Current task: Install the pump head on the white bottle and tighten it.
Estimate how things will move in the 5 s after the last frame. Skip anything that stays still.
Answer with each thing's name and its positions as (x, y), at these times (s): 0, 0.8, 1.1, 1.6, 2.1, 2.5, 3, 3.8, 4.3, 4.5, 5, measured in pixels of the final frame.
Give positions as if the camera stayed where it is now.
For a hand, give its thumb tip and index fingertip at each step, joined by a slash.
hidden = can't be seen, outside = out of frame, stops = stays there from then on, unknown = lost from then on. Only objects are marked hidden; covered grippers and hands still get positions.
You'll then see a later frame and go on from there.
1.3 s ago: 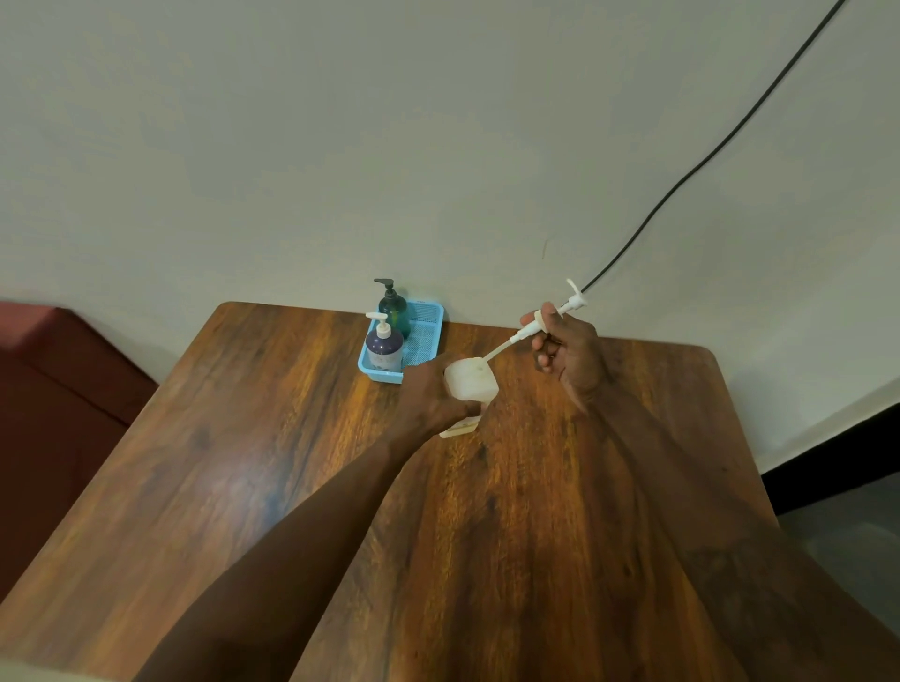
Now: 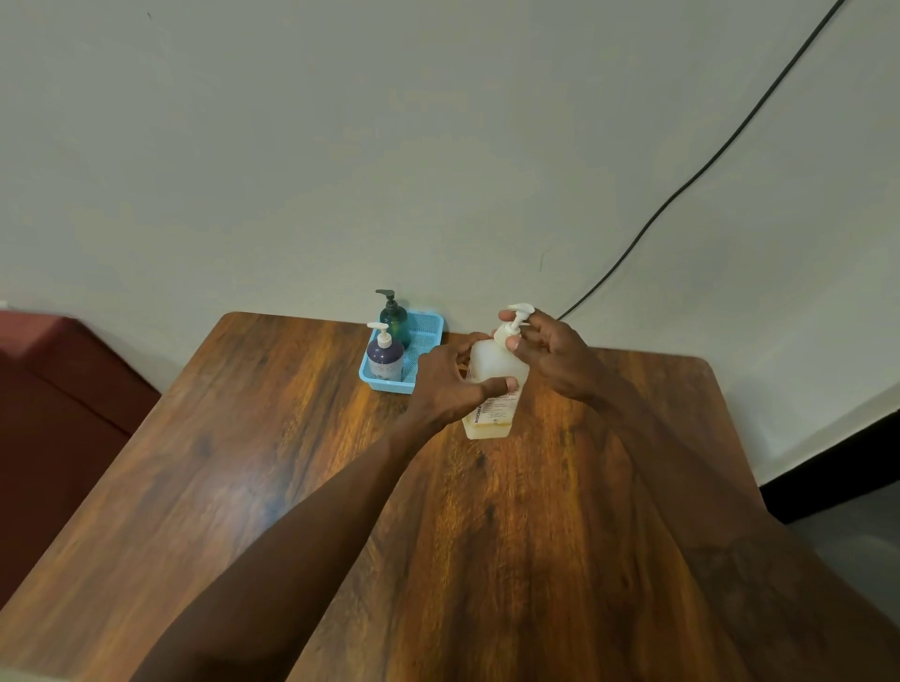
white translucent bottle: (495, 385) (499, 385) (498, 383) (503, 389) (502, 374) (504, 384) (520, 367) (513, 349) (519, 349) (524, 349) (527, 362)
white pump head: (513, 323) (535, 330) (521, 321) (530, 325) (526, 307) (526, 316) (543, 294) (539, 284) (534, 279) (550, 281) (538, 284)
left hand: (515, 378)/(493, 342) (528, 382)/(508, 344) (524, 374)/(497, 335) (531, 378)/(507, 340) (528, 364)/(502, 328) (529, 370)/(509, 333) (546, 352)/(524, 321) (543, 336)/(512, 297) (544, 340)/(515, 299) (550, 339)/(526, 300) (553, 344)/(522, 314)
right hand: (510, 341)/(500, 320) (505, 346)/(541, 349) (515, 352)/(515, 308) (512, 352)/(520, 319) (503, 335)/(525, 301) (527, 344)/(513, 296) (508, 320)/(547, 299) (530, 309)/(559, 251) (522, 314)/(548, 268) (518, 303)/(553, 266) (526, 307)/(551, 264)

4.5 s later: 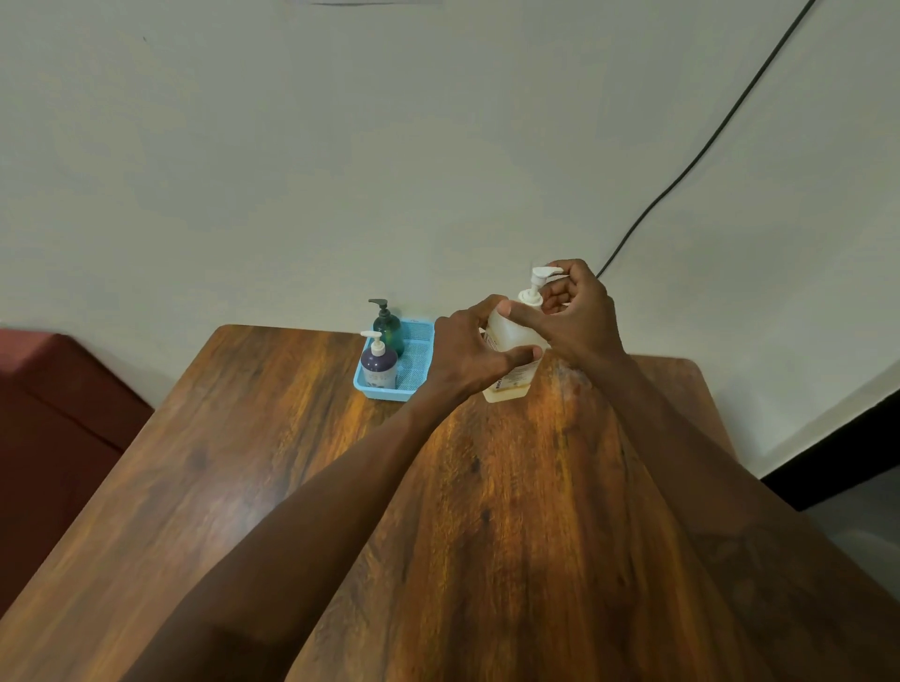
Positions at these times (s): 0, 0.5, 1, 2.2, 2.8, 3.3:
white translucent bottle: (513, 352) (517, 364) (519, 357) (586, 325) (580, 334) (579, 334)
white pump head: (536, 285) (525, 288) (536, 295) (599, 290) (591, 305) (587, 305)
left hand: (538, 341)/(514, 305) (541, 346)/(510, 318) (546, 348)/(515, 313) (589, 328)/(571, 298) (579, 337)/(565, 314) (575, 339)/(564, 321)
right hand: (505, 307)/(539, 271) (514, 311)/(537, 269) (531, 288)/(555, 299) (589, 306)/(598, 295) (581, 319)/(589, 311) (578, 322)/(588, 307)

